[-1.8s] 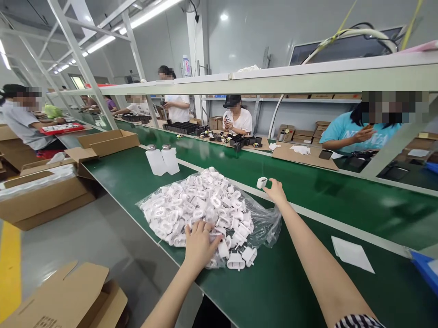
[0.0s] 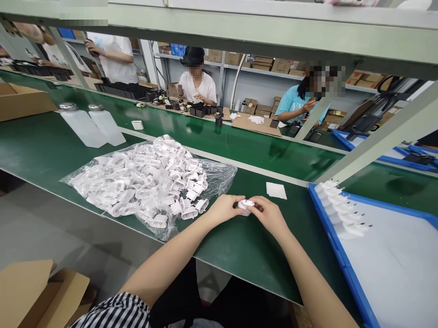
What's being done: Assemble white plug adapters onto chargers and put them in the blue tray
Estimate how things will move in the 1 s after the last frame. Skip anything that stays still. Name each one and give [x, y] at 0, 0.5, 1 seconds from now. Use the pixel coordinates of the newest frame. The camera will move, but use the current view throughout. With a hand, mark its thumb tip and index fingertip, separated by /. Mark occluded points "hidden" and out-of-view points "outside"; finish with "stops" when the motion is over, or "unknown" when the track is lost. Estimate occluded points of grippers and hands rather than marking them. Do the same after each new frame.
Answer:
white charger body: [244, 209] [273, 220] [295, 258]
white pronged plug adapter: [248, 202] [250, 202] [257, 222]
right hand: [251, 206]/[247, 203] [251, 214]/[254, 207] [259, 232]/[260, 225]

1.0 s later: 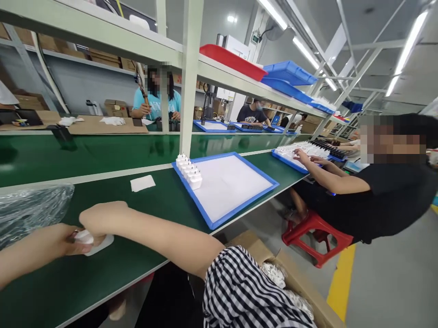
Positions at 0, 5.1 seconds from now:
white charger body: [98, 243] [105, 206]
white pronged plug adapter: [84, 237] [103, 198]
right hand: [96, 244]/[93, 236] [94, 213]/[108, 202]

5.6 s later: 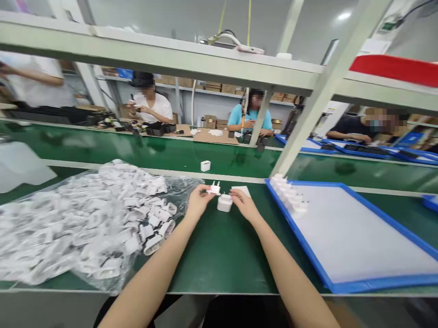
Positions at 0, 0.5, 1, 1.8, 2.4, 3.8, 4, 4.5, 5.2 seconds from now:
white charger body: [205, 166] [216, 164] [225, 162] [218, 240] [219, 239] [221, 239] [221, 239] [218, 246] [225, 215]
white pronged plug adapter: [214, 190] [249, 183] [261, 180] [222, 231] [221, 233] [223, 233] [223, 235] [221, 238] [227, 207]
left hand: [215, 192]/[210, 189] [214, 168]/[213, 159] [227, 164]/[225, 160] [222, 245]/[219, 225] [221, 245]/[217, 227] [219, 246]/[214, 244] [218, 246]/[215, 243] [221, 252]/[219, 246] [218, 229]/[212, 196]
right hand: [231, 196]/[228, 191] [250, 181]/[247, 183] [264, 179]/[266, 181] [226, 230]/[222, 228] [223, 239]/[218, 232] [225, 242]/[219, 240] [225, 241]/[220, 243] [224, 249]/[222, 245] [222, 221]/[231, 197]

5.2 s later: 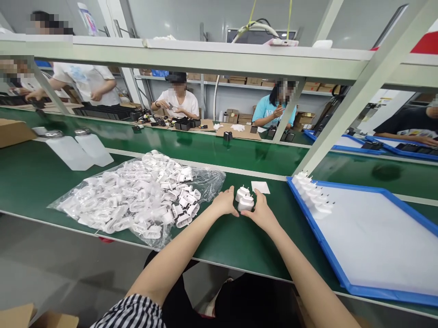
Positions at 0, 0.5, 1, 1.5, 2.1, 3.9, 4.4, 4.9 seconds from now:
white charger body: [242, 194] [256, 193] [252, 199] [282, 199] [333, 216] [317, 207] stops
white charger body: [246, 205] [265, 193] [261, 197] [295, 201] [339, 226] [320, 215] stops
left hand: [238, 216]/[233, 187] [240, 181]/[242, 184] [248, 195]/[251, 190] [248, 193]/[248, 186] [253, 202]/[253, 207] [170, 169]/[163, 167] [186, 170]/[180, 174] [197, 177]/[197, 173]
right hand: [243, 210]/[252, 190] [267, 183]/[254, 189] [261, 188]/[251, 194] [306, 189]/[286, 192] [329, 231]/[329, 213] [234, 199]/[233, 203] stops

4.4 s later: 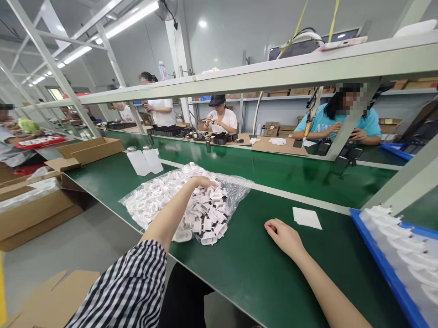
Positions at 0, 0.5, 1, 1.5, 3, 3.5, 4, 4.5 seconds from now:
left hand: [217, 184]/[211, 187] [227, 193]/[228, 189] [197, 204]/[186, 200] [223, 201]/[217, 205] unknown
right hand: [268, 225]/[266, 231] [268, 228]/[266, 232] [269, 229]/[266, 233] [268, 232]/[266, 232] [265, 241]/[267, 234] stops

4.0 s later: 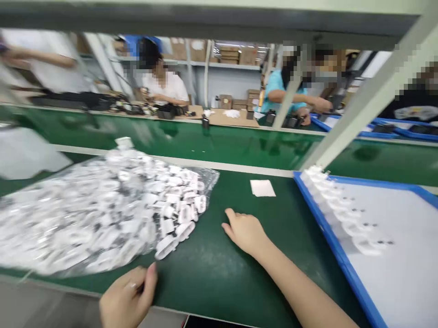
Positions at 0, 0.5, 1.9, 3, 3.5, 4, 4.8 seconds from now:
white charger body: [124, 143] [124, 143] [160, 146] [235, 208] [234, 211] stops
right hand: [225, 223]/[227, 218] [227, 226]/[224, 216] [237, 196]/[236, 194] [242, 203]/[238, 200] [239, 205]/[234, 201] [238, 207]/[235, 203] [238, 208]/[239, 209]

